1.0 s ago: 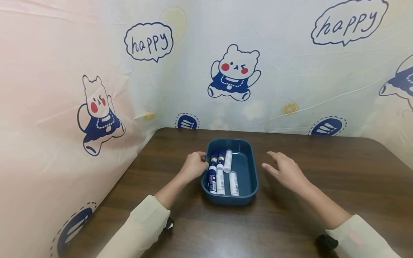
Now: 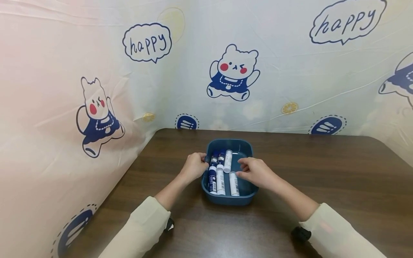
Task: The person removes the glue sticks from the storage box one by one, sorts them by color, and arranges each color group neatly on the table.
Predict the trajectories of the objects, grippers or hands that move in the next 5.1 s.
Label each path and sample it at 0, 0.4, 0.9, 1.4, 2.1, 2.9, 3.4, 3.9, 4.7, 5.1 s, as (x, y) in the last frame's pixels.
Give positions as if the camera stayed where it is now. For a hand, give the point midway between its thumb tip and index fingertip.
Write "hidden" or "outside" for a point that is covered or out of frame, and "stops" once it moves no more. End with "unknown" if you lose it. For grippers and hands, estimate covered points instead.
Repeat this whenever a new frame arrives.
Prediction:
white glue stick: (234, 183) (234, 183) (234, 184) (233, 184) (232, 184) (232, 182) (230, 178) (232, 170) (250, 149) (260, 146)
right hand: (231, 168) (227, 173) (227, 177) (227, 185) (226, 189) (223, 180) (222, 173) (225, 165) (245, 145) (255, 143)

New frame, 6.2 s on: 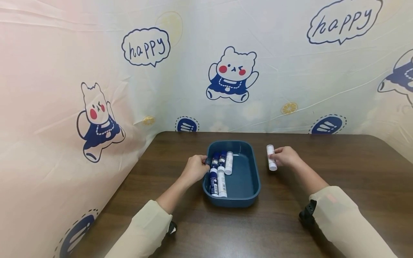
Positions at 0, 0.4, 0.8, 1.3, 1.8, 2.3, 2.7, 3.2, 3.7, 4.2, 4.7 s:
white glue stick: (272, 158) (274, 163) stops
right hand: (266, 155) (267, 162) (268, 163) (267, 165) (267, 165) (267, 165) (267, 164) (271, 159) (269, 148) (259, 144) (247, 143)

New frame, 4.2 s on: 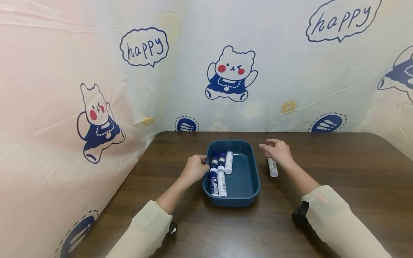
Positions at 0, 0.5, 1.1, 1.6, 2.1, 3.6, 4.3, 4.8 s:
white glue stick: (229, 163) (229, 163) (229, 163) (229, 163) (228, 162) (230, 162) (227, 156) (227, 146)
right hand: (258, 143) (246, 142) (231, 146) (224, 152) (223, 159) (224, 164) (223, 156) (224, 146)

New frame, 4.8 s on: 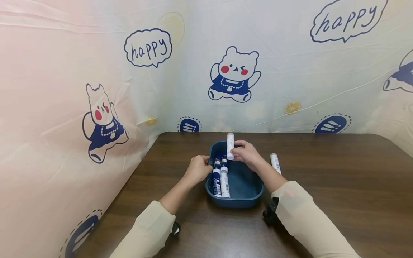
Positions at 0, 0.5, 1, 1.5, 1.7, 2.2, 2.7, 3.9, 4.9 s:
white glue stick: (230, 146) (240, 142) (252, 141) (268, 142) (275, 142) (282, 148) (285, 158) (284, 166) (283, 167)
right hand: (227, 147) (236, 143) (249, 142) (266, 142) (273, 142) (280, 149) (282, 158) (281, 168) (280, 168)

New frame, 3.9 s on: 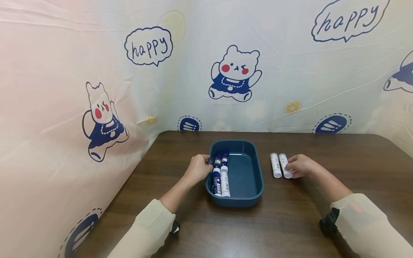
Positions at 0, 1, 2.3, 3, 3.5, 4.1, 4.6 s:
right hand: (281, 167) (280, 168) (280, 167) (276, 153) (264, 151) (252, 153) (243, 158)

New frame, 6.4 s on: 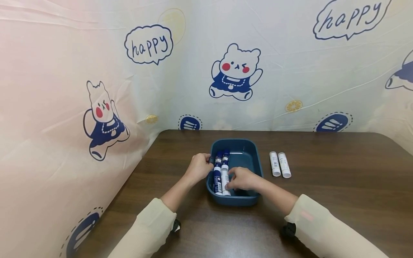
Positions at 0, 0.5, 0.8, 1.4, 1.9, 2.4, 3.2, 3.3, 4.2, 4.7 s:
white glue stick: (225, 181) (225, 181) (225, 181) (226, 181) (226, 182) (226, 182) (224, 179) (224, 178) (223, 169) (226, 163)
right hand: (221, 181) (219, 182) (218, 184) (219, 183) (219, 181) (220, 180) (219, 176) (218, 175) (218, 166) (222, 160)

